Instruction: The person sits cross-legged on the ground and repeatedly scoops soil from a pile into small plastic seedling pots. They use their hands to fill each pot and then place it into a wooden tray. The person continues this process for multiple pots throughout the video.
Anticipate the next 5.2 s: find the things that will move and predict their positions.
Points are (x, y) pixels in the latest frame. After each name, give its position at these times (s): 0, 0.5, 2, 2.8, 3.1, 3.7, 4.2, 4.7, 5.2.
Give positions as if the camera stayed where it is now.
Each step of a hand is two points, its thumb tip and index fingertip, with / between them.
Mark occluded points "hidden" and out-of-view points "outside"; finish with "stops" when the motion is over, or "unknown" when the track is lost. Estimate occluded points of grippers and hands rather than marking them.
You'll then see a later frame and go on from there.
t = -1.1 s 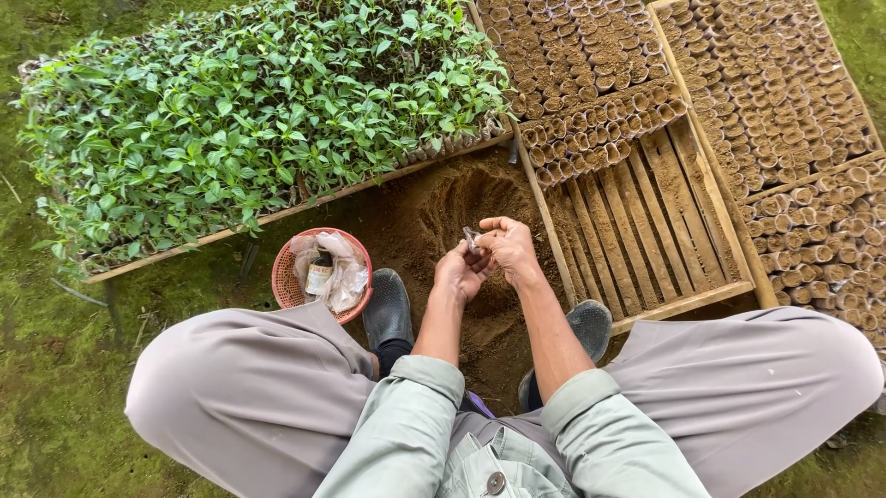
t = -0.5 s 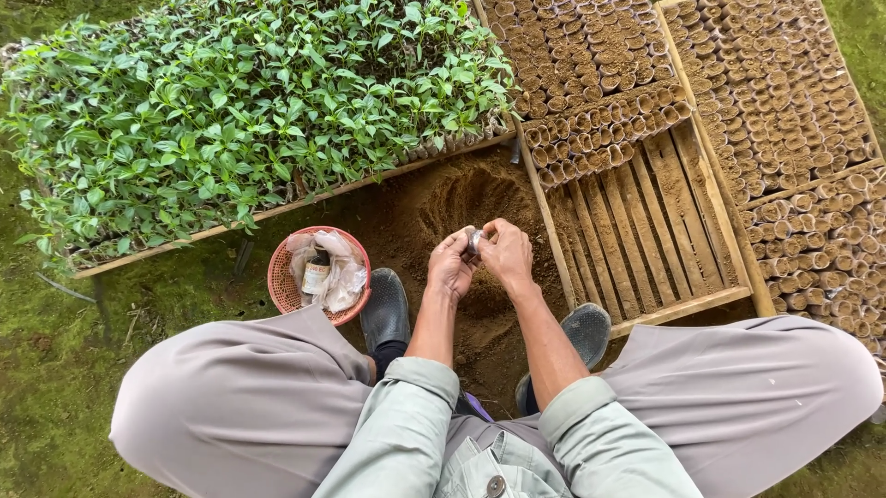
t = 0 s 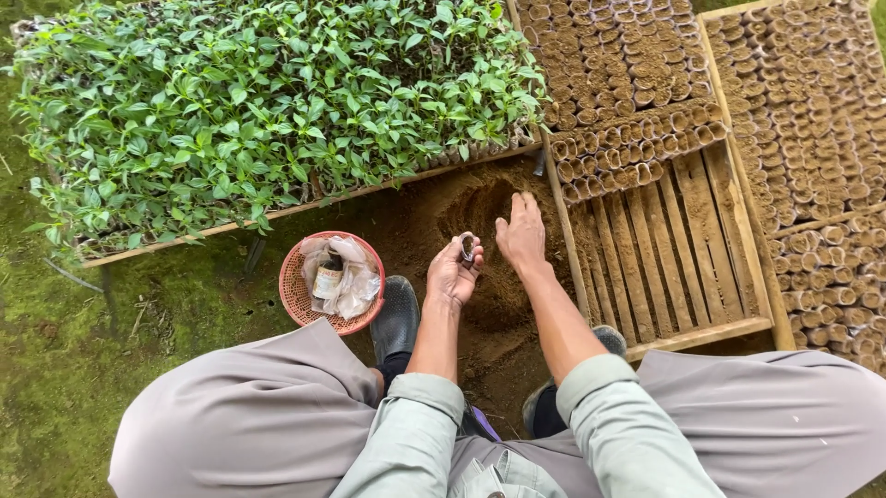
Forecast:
small plastic seedling pot: (468, 248) (468, 240) (486, 238) (483, 242) (483, 242) (482, 247) (478, 239) (469, 235) (478, 237)
left hand: (455, 237)/(464, 234) (455, 232)/(466, 227) (472, 232)/(478, 224) (472, 232)/(478, 227) (473, 232)/(479, 226) (475, 234)/(480, 224) (465, 234)/(471, 228) (454, 231)/(463, 225) (463, 229)/(470, 224)
right hand: (501, 222)/(516, 196) (478, 283)/(480, 250) (496, 240)/(489, 230) (485, 253)/(488, 247) (485, 246)/(489, 240) (481, 247)/(482, 236) (494, 245)/(497, 237) (488, 287)/(496, 273) (497, 241)/(496, 233)

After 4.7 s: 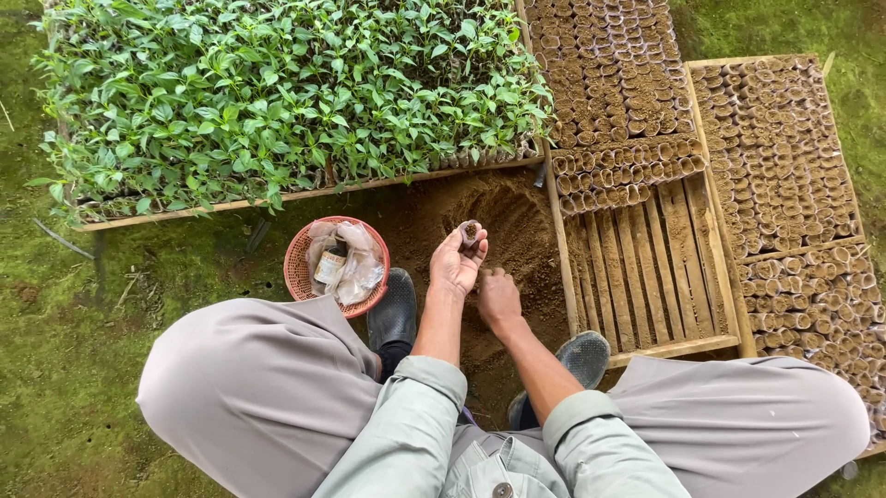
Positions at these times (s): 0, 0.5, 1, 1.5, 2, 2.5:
right hand: (479, 289)/(487, 276) (503, 235)/(502, 228) (498, 228)/(494, 221) (502, 228)/(493, 222) (488, 246)/(485, 230) (491, 263)/(495, 253)

